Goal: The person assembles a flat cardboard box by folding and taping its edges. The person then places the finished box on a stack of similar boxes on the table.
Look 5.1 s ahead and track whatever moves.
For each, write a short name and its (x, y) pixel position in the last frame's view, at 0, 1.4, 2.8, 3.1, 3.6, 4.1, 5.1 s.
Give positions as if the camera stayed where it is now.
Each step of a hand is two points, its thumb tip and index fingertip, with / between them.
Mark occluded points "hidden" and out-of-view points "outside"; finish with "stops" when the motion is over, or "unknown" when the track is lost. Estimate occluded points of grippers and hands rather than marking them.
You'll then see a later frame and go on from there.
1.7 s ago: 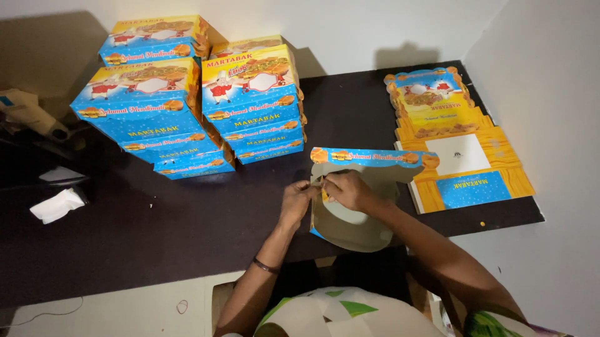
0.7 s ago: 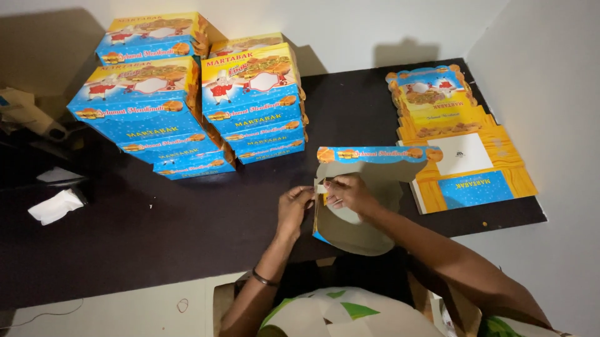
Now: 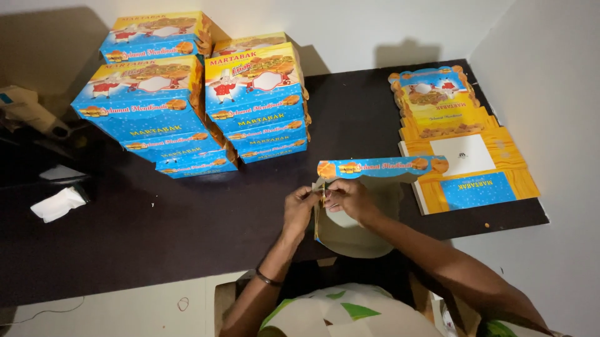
left hand: (321, 191)/(320, 194) (326, 191)/(316, 192) (309, 207)/(317, 199) (380, 209)/(382, 203) (407, 214)/(397, 211) (388, 211)/(386, 208) (393, 206)/(390, 199)
right hand: (326, 193)/(326, 194) (336, 194)/(332, 196) (400, 206)/(395, 200) (421, 202)/(414, 201) (410, 191)/(402, 195) (409, 198)/(409, 196) (407, 198)/(407, 202)

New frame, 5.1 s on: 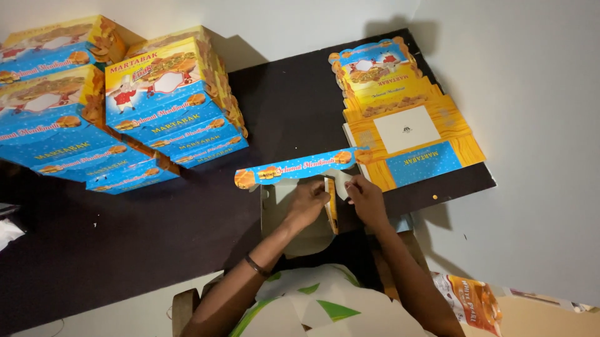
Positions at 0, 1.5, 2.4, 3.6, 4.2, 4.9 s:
blue and yellow cardboard martabak box: (300, 198) (290, 183) (289, 180) (289, 174) stops
left hand: (330, 195)/(330, 187) (327, 208)/(328, 186) (326, 199)/(328, 185) (328, 185)/(325, 184) (325, 184)/(324, 182) (324, 190)/(316, 194)
right hand: (348, 184)/(349, 187) (342, 198)/(331, 189) (330, 196)/(335, 185) (343, 186)/(344, 189) (336, 191)/(340, 184) (333, 198)/(337, 181)

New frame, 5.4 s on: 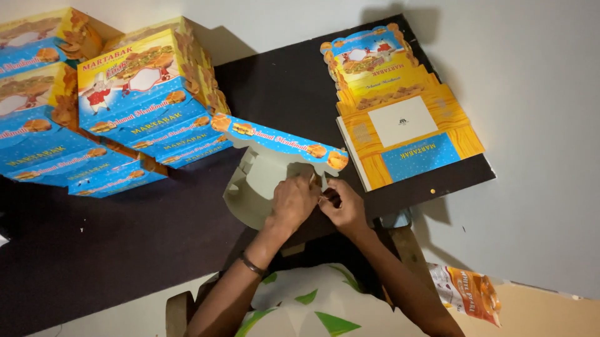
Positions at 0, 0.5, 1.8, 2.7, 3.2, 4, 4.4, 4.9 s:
left hand: (314, 185)/(307, 189) (322, 185)/(314, 174) (314, 185)/(315, 179) (314, 185)/(322, 168) (316, 181)/(315, 179) (315, 183)/(319, 182) stops
right hand: (318, 198)/(326, 181) (318, 202)/(322, 183) (329, 186)/(330, 182) (321, 195)/(320, 183) stops

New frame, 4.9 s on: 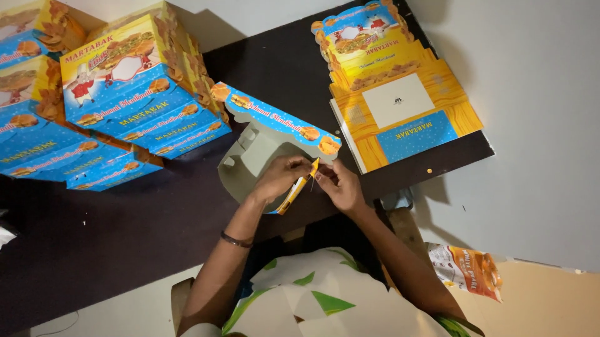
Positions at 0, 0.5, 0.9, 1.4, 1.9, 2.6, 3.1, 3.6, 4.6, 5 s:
blue and yellow cardboard martabak box: (270, 154) (268, 156) (273, 155) (278, 152) (284, 148) (278, 149) (271, 150) (258, 158) (262, 157) (257, 175)
left hand: (312, 166)/(315, 165) (310, 171)/(317, 160) (308, 187)/(307, 183) (307, 198)/(313, 192) (311, 204)/(317, 195) (308, 198)/(311, 204) (319, 198)/(305, 208) (306, 168)/(288, 173) (294, 174)/(284, 177) (294, 185)/(288, 188)
right hand: (319, 176)/(320, 161) (322, 172)/(323, 167) (323, 171)/(324, 173) (326, 163)/(326, 166) (327, 158)/(328, 160) (323, 155)/(324, 161) (311, 162)/(317, 167) (298, 177)/(305, 173) (307, 192)/(307, 193) (307, 183)/(312, 189)

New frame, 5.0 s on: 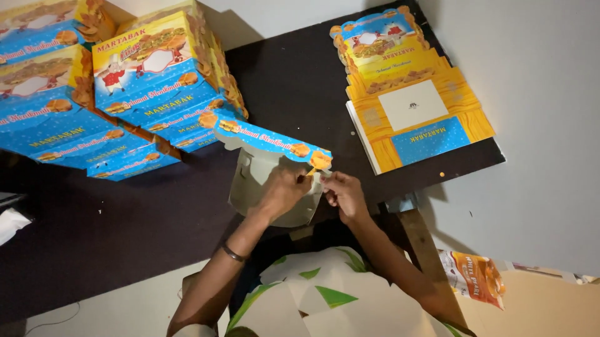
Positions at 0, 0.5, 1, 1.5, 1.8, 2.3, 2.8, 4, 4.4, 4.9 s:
blue and yellow cardboard martabak box: (274, 170) (274, 175) (276, 172) (278, 174) (277, 174) (279, 174) (281, 177) (286, 172) (286, 165) (289, 162)
left hand: (310, 182)/(304, 185) (313, 182)/(311, 180) (318, 182)/(318, 172) (317, 184)/(318, 174) (317, 185)/(320, 172) (320, 180)/(319, 176) (323, 184)/(324, 178) (321, 185)/(330, 172) (317, 186)/(329, 176) (325, 186)/(327, 171)
right hand: (322, 181)/(327, 187) (323, 182)/(328, 189) (325, 180)/(328, 188) (325, 181)/(325, 183) (323, 183)/(325, 187) (323, 179)/(323, 181) (325, 180)/(325, 181) (326, 181)/(333, 186) (325, 179)/(328, 183) (336, 175)/(331, 185)

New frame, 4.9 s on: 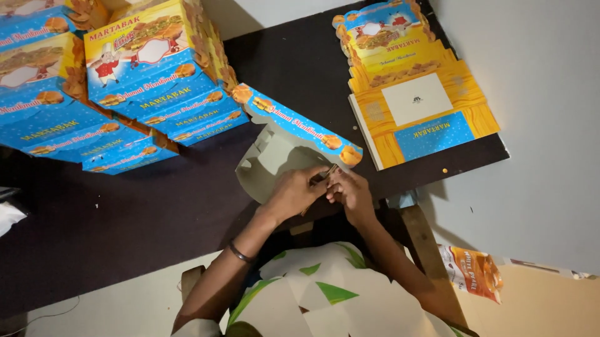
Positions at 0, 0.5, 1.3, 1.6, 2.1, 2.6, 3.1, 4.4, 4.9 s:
blue and yellow cardboard martabak box: (289, 157) (286, 157) (290, 154) (292, 165) (276, 182) (295, 191) (307, 183) (304, 164) (304, 164)
left hand: (326, 182)/(328, 166) (326, 185)/(321, 185) (318, 191)/(313, 178) (256, 175)/(256, 161) (205, 181)/(218, 165) (242, 172)/(246, 153) (253, 217)/(234, 184) (241, 158)/(242, 138) (235, 180)/(221, 156)
right hand: (337, 170)/(332, 180) (346, 175)/(345, 170) (356, 173)/(351, 167) (339, 172)/(347, 145) (314, 220)/(301, 205) (328, 220)/(322, 200) (366, 176)/(373, 152) (347, 153)/(339, 152) (346, 151)/(342, 146)

